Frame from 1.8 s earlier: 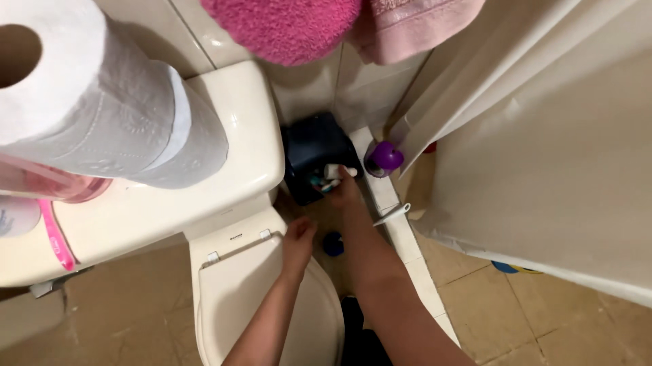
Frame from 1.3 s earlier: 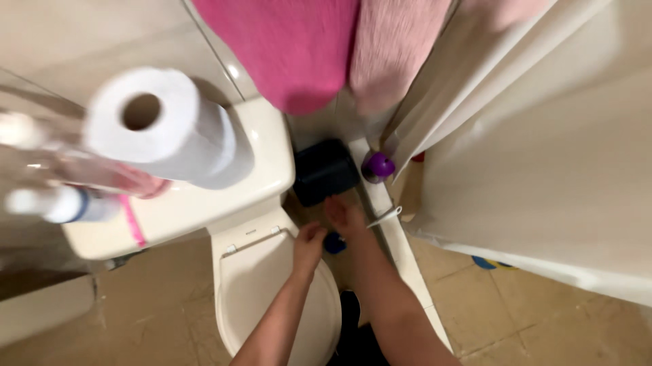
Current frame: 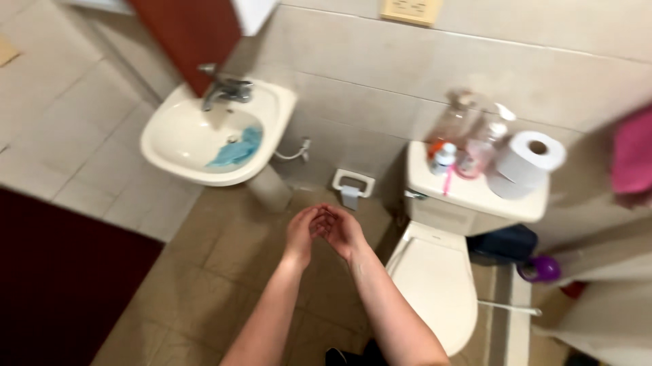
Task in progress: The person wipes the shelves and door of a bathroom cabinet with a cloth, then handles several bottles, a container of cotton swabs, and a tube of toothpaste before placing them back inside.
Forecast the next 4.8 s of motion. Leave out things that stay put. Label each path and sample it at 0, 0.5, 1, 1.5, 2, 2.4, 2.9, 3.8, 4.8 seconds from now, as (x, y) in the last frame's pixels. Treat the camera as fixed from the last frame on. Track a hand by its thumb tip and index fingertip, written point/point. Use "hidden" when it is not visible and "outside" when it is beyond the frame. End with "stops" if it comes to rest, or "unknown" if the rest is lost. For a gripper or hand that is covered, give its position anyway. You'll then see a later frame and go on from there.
small white dropper bottle with blue label: hidden hidden hidden (219, 0) (219, 0) (219, 0) (218, 15) (145, 7) (160, 57)
left hand: (317, 209)/(322, 206) (263, 172)/(264, 171) (199, 137)/(199, 139) (137, 74)/(136, 69) (161, 2)/outside (186, 31)/(187, 5) (219, 29)/outside (148, 24)/outside (134, 44)/(132, 31)
right hand: (328, 208)/(320, 205) (268, 168)/(261, 170) (223, 137)/(219, 137) (178, 122)/(175, 122) (227, 110)/(225, 110) (220, 54)/(225, 48) (225, 15)/(239, 10) (174, 43)/(182, 35) (197, 90)/(222, 79)

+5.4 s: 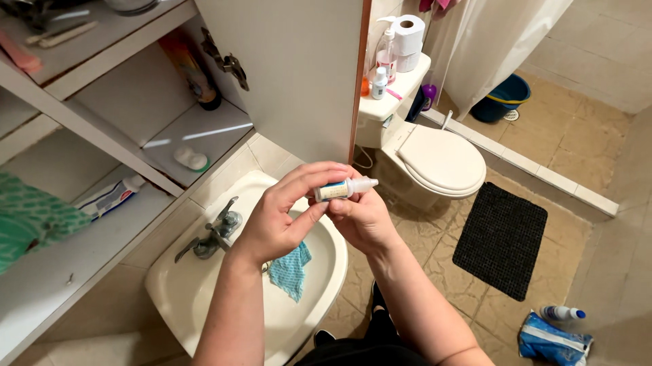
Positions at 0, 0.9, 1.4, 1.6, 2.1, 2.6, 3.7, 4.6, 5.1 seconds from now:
small white dropper bottle with blue label: (343, 189) (402, 192) (589, 145) (639, 123) (592, 60) (501, 71) hidden hidden hidden
left hand: (330, 203)/(349, 175) (390, 201)/(414, 177) (582, 151)/(611, 128) (628, 132)/outside (592, 64)/(596, 50) (503, 70)/(490, 69) (448, 99)/(445, 100) (492, 114)/(464, 107) (472, 212)/(460, 206)
right hand: (329, 202)/(327, 168) (379, 207)/(378, 170) (536, 165)/(528, 131) (583, 143)/(576, 118) (582, 74)/(568, 75) (504, 69)/(496, 71) (431, 124)/(432, 126) (446, 125)/(439, 124) (430, 214)/(426, 223)

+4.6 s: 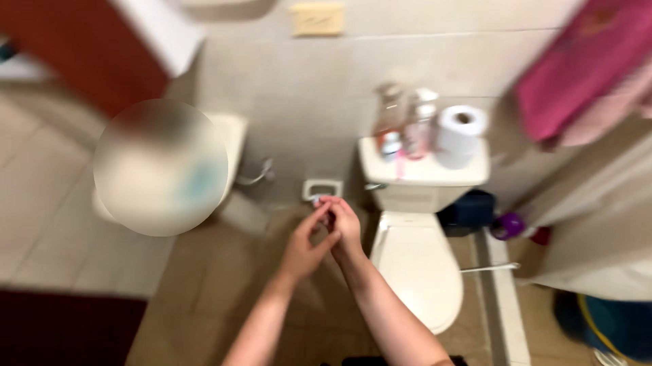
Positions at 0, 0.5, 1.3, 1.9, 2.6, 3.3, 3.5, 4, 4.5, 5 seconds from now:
green and white contact lens case: (123, 56) (123, 56) (123, 56) (123, 56) (132, 51) (93, 39) (104, 40) (131, 42) stops
white toothpaste tube: (72, 41) (72, 41) (72, 41) (72, 41) (72, 41) (72, 41) (72, 41) (72, 41) (94, 47) (53, 34)
left hand: (340, 231)/(330, 201) (170, 240)/(169, 226) (74, 101)/(73, 96) (79, 71)/(80, 67) (76, 62)/(72, 54) (88, 68)/(83, 62) (78, 63)/(75, 58) (84, 62)/(81, 54) (105, 59)/(104, 39) (16, 30)/(13, 20)
right hand: (329, 207)/(322, 199) (186, 222)/(175, 222) (122, 136)/(120, 132) (122, 77)/(121, 65) (142, 53)/(149, 52) (159, 43)/(161, 37) (142, 58)/(142, 47) (130, 70)/(114, 72) (130, 92)/(132, 96) (100, 86)/(102, 91)

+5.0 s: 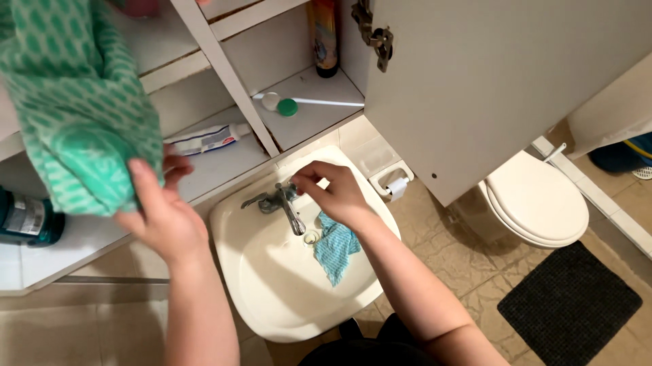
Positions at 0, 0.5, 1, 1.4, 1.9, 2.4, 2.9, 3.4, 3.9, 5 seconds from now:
green patterned cleaning cloth: (84, 117) (243, 168) (340, 195) (360, 208) (357, 206) (365, 227) (363, 197) (365, 211) (348, 211) (365, 233)
pink egg-shaped container: (138, 7) (138, 7) outside outside (333, 80) (327, 82) stops
left hand: (148, 164)/(125, 153) (227, 214)/(199, 174) outside outside (329, 99)/(323, 52) (323, 98)/(321, 62) (341, 196)/(321, 173) (334, 199)/(332, 192) (333, 212)/(319, 198) (323, 205)/(343, 207)
right hand: (295, 178)/(294, 184) (265, 189)/(252, 167) (324, 199)/(317, 182) (339, 210)/(328, 200) (333, 212)/(330, 193) (349, 236)/(345, 228) (362, 200)/(348, 196) (373, 168)/(360, 171) (377, 178)/(368, 176) (337, 224)/(327, 202)

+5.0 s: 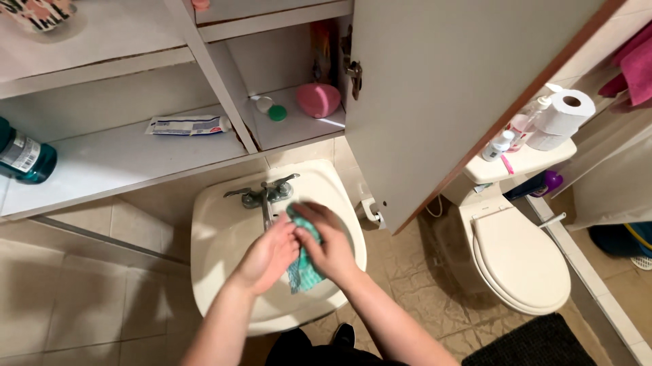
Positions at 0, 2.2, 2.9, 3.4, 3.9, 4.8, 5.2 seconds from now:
green patterned cleaning cloth: (306, 244) (302, 232) (321, 226) (312, 236) (314, 239) (364, 211) (366, 221)
pink spray bottle with white nozzle: hidden hidden (295, 180) (285, 89) (272, 75) stops
red-brown cabinet door with white inner side: (453, 97) (453, 97) (453, 97) (453, 97) (453, 97) (458, 72) (458, 94)
right hand: (293, 232)/(290, 210) (303, 203)/(298, 198) (320, 184)/(315, 187) (310, 208)/(318, 208) (313, 213)/(310, 215) (387, 183)/(356, 183) (408, 198)/(357, 185)

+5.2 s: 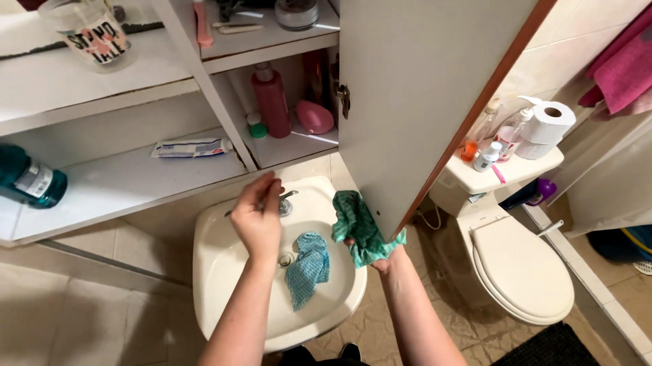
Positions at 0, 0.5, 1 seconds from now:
red-brown cabinet door with white inner side: (423, 102) (414, 102) (383, 103)
left hand: (276, 183)/(274, 176) (300, 190)/(299, 188) (384, 259)/(342, 183)
right hand: (400, 205)/(351, 196) (401, 206)/(349, 198) (368, 207)/(344, 205)

